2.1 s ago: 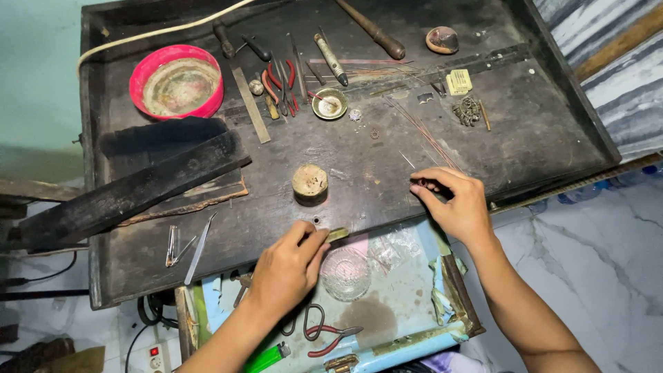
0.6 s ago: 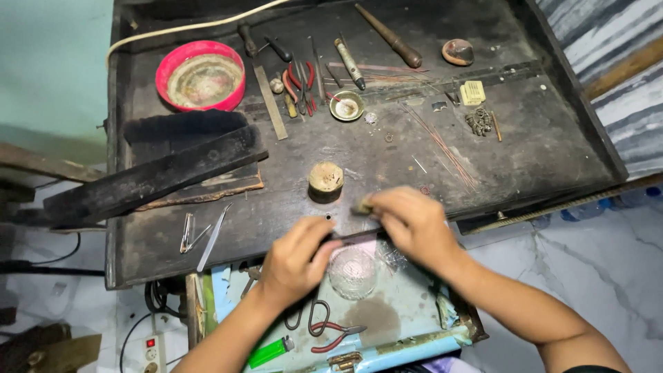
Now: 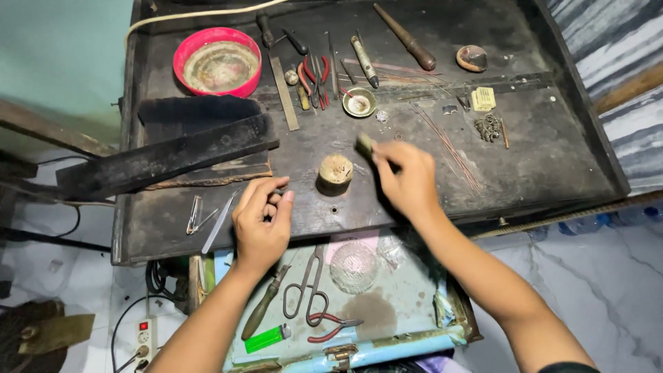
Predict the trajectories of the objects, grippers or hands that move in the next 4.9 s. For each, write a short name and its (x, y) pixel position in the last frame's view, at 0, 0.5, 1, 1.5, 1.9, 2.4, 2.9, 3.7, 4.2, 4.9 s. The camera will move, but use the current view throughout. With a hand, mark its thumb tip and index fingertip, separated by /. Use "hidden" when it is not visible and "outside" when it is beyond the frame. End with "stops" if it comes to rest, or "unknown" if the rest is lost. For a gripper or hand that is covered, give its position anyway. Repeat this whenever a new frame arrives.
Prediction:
small olive-green rectangular block: (367, 145) (359, 179) (353, 192) (304, 170) (311, 187) (318, 203) (396, 182) (375, 213) (311, 226) (362, 264)
copper wire crown setting: hidden hidden hidden (431, 188) (431, 188) (431, 188) (431, 188) (431, 188) (431, 188) (393, 182)
copper wire crown setting: hidden hidden hidden (420, 200) (420, 200) (420, 200) (420, 200) (420, 200) (420, 200) (400, 197)
left hand: (287, 191)/(289, 179) (283, 192)/(284, 181) (284, 194)/(286, 183) (293, 177)/(298, 167) (305, 182)/(310, 181) (309, 225)/(308, 219) (378, 195)/(387, 181) (352, 223)/(360, 215) (280, 244)/(297, 229) (347, 272)/(352, 257)
right hand: (377, 157)/(372, 152) (372, 187)/(370, 189) (381, 199)/(363, 197) (360, 213)/(353, 205) (394, 193)/(395, 185) (451, 175)/(453, 163) (434, 196)/(435, 185) (433, 199)/(430, 187) (437, 199)/(434, 183) (405, 202)/(399, 192)

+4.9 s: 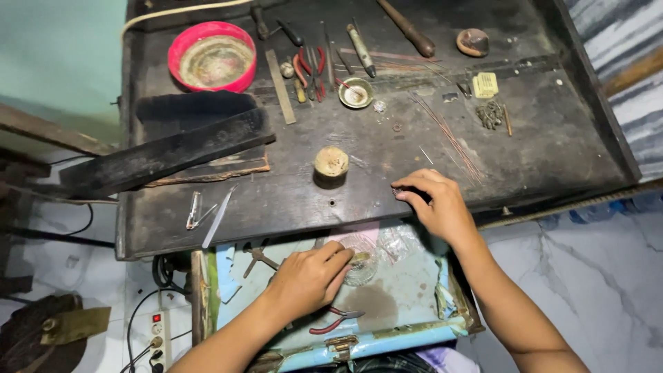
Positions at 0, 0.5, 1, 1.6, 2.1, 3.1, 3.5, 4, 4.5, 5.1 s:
copper wire crown setting: (387, 176) (348, 170) (340, 177) (328, 176) (324, 180) stops
copper wire crown setting: (398, 192) (353, 171) (347, 177) (353, 172) (350, 182) stops
left hand: (345, 266)/(349, 252) (342, 274)/(351, 265) (334, 189)/(321, 164) (322, 183)/(318, 169) (321, 178)/(318, 173) (322, 175)/(319, 170) (321, 176)/(318, 172) (321, 179)/(315, 174) stops
right hand: (402, 196)/(396, 186) (357, 173)/(343, 165) (349, 182)/(344, 143) (355, 186)/(359, 161) (352, 186)/(361, 176) (355, 187)/(374, 165) (356, 184)/(366, 157) (369, 176)/(354, 160) (371, 177)/(353, 163) (360, 181)/(346, 168)

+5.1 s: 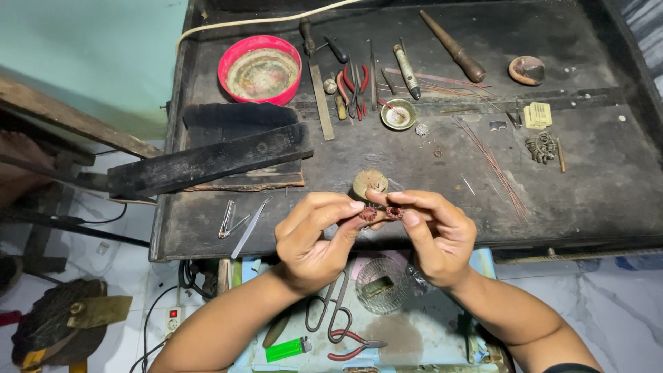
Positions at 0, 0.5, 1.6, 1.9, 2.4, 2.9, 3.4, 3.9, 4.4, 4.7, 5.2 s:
copper wire crown setting: (395, 211) (393, 211) (386, 218) (384, 219) (387, 222) (387, 224) (390, 223) (388, 216) (389, 216) (389, 214) (386, 209)
left hand: (363, 212)/(358, 207) (369, 214)/(365, 214) (364, 213)/(360, 209) (365, 213)/(356, 204) (369, 217)/(358, 204) (366, 216)/(354, 201) (372, 218)/(364, 207) (373, 221)/(371, 212) (372, 220)/(357, 198) (371, 218)/(353, 196) (369, 210)/(364, 198)
right hand: (405, 213)/(390, 198) (400, 223)/(408, 201) (390, 230)/(414, 197) (388, 232)/(417, 196) (386, 232)/(424, 197) (387, 234)/(429, 199) (387, 232)/(430, 198) (395, 227)/(431, 197) (397, 226)/(431, 199) (399, 221)/(429, 193) (397, 214)/(409, 192)

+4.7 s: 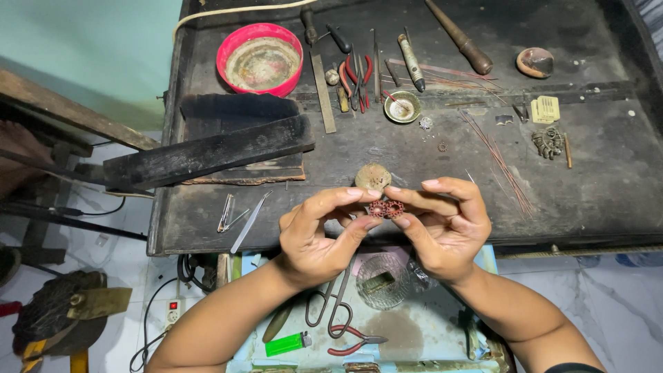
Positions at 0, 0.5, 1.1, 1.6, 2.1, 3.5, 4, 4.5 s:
copper wire crown setting: (377, 208) (373, 204) (373, 196) (372, 189) (373, 187) (466, 133) (383, 174) (383, 176)
copper wire crown setting: (394, 209) (391, 204) (392, 195) (409, 203) hidden (417, 207) stops
left hand: (375, 214)/(357, 192) (374, 206)/(369, 194) (372, 199)/(370, 190) (361, 191)/(364, 180) (358, 189)/(363, 181) (374, 180)/(378, 169) (372, 179)/(376, 167) (358, 181)/(368, 156)
right hand: (404, 217)/(435, 189) (402, 210)/(415, 187) (400, 206)/(408, 187) (412, 209)/(414, 201) (400, 198)/(408, 179) (461, 136)/(460, 136) (377, 179)/(380, 171) (370, 182)/(386, 161)

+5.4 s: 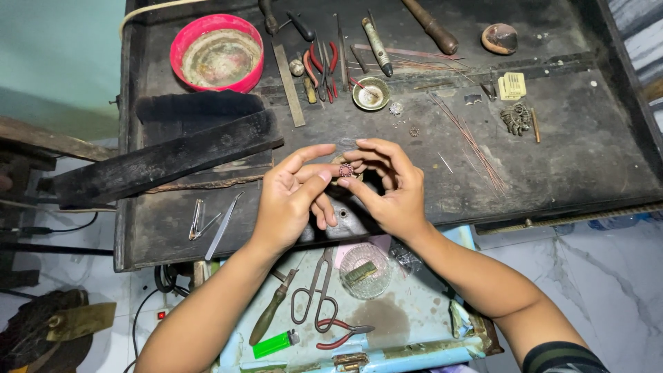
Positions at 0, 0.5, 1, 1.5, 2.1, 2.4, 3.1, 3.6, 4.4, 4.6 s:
copper wire crown setting: (346, 170) (418, 133) (398, 163) (383, 185) stops
small dark metal ring: (413, 132) (413, 132) (413, 132) (413, 132) (411, 137) (410, 141) (414, 145) stops
left hand: (323, 175)/(332, 148) (320, 172)/(327, 148) (320, 166)/(326, 147) (322, 171)/(327, 149) (323, 169)/(328, 148) (323, 170)/(328, 149) (323, 167)/(328, 148) (321, 173)/(326, 157) (304, 181)/(302, 162) (286, 208)/(281, 190)
right hand: (337, 178)/(356, 141) (402, 130)/(435, 108) (383, 165)/(378, 128) (438, 126)/(452, 95) (412, 145)/(412, 117) (411, 149)/(415, 121) (380, 199)/(376, 177) outside (605, 80)/outside (382, 157)/(412, 110)

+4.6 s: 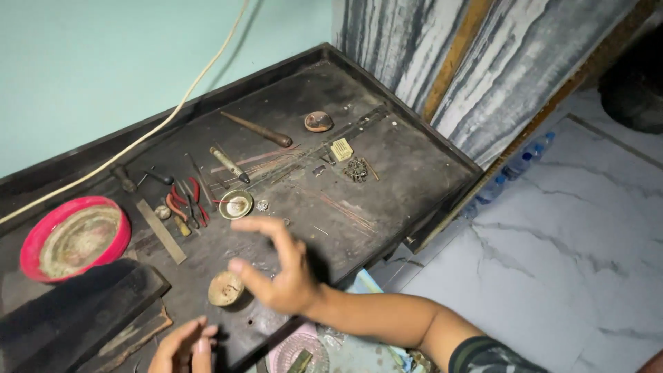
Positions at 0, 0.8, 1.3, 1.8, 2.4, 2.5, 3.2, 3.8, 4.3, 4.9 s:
copper wire crown setting: (269, 275) (256, 270) (248, 267) (244, 301) (237, 315) (237, 317) (233, 324) (233, 321) (204, 315) (204, 310)
copper wire crown setting: (284, 283) (284, 283) hidden hidden (243, 312) (243, 311) (247, 310) (244, 316) (258, 260) (271, 298)
left hand: (203, 340)/(192, 324) (208, 336)/(207, 325) (200, 335)/(201, 325) (206, 334)/(204, 325) (243, 321)/(233, 311) (242, 326)/(234, 316) (233, 334)/(225, 324) (233, 331)/(227, 316) (206, 325)/(200, 308) (207, 323)/(199, 305)
right hand: (239, 264)/(244, 220) (290, 292)/(274, 267) (257, 274)/(247, 261) (254, 298)/(251, 279) (250, 312)/(251, 290) (251, 315)/(251, 289) (250, 315)/(250, 298) (251, 325)/(249, 297) (264, 263)/(267, 236) (282, 303)/(260, 277)

